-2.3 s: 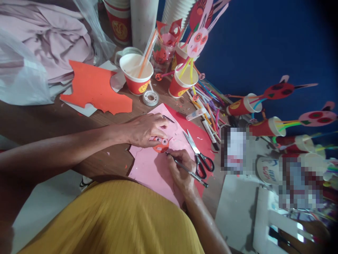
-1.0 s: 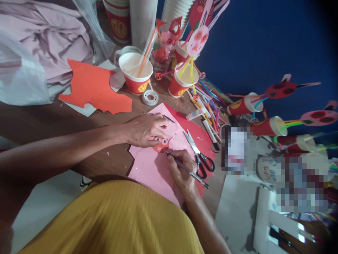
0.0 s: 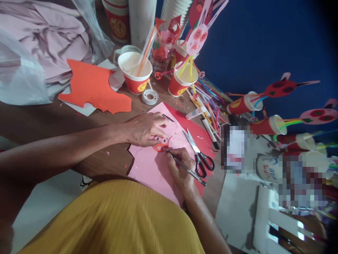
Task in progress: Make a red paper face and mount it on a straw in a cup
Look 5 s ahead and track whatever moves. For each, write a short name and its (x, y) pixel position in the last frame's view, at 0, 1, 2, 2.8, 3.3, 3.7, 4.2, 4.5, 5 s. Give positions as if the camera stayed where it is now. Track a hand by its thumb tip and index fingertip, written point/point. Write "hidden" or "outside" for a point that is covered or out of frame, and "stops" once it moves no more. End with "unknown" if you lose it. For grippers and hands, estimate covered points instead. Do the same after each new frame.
black pen: (185, 167) (174, 185) (174, 171) (175, 170) (182, 167) (179, 167) (180, 171) (175, 180) (178, 173)
left hand: (162, 142)/(164, 140) (160, 141)/(165, 139) (161, 141)/(165, 139) (157, 144)/(165, 141) (156, 147)/(164, 141) unknown
right hand: (169, 154)/(170, 154) (156, 174)/(155, 170) (166, 157)/(166, 152) (166, 156)/(168, 148) (167, 155)/(168, 156) (165, 155)/(166, 157) (164, 157)/(164, 158) (158, 168)/(159, 165) (165, 159)/(167, 158)

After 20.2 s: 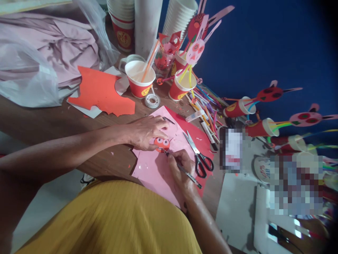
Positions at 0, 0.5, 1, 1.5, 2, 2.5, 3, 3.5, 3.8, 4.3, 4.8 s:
black pen: (183, 169) (184, 170) (185, 168) (183, 170) (182, 173) (181, 174) (190, 168) (163, 201) (161, 201) (160, 197) (178, 192)
left hand: (157, 147)/(166, 141) (157, 147)/(167, 140) (158, 147)/(166, 141) (158, 148)/(165, 141) (158, 147)/(167, 141) (158, 146)/(168, 141) (163, 138)/(169, 139) (161, 140)/(167, 140) stops
right hand: (171, 155)/(172, 159) (170, 155)/(172, 161) (172, 154)/(173, 155) (172, 157)/(175, 152) (166, 160)/(166, 160) (164, 162)/(165, 162) (180, 153)/(182, 151) (149, 188)/(149, 189) (148, 188)/(147, 190) (146, 186)/(145, 185) (166, 174)/(163, 168)

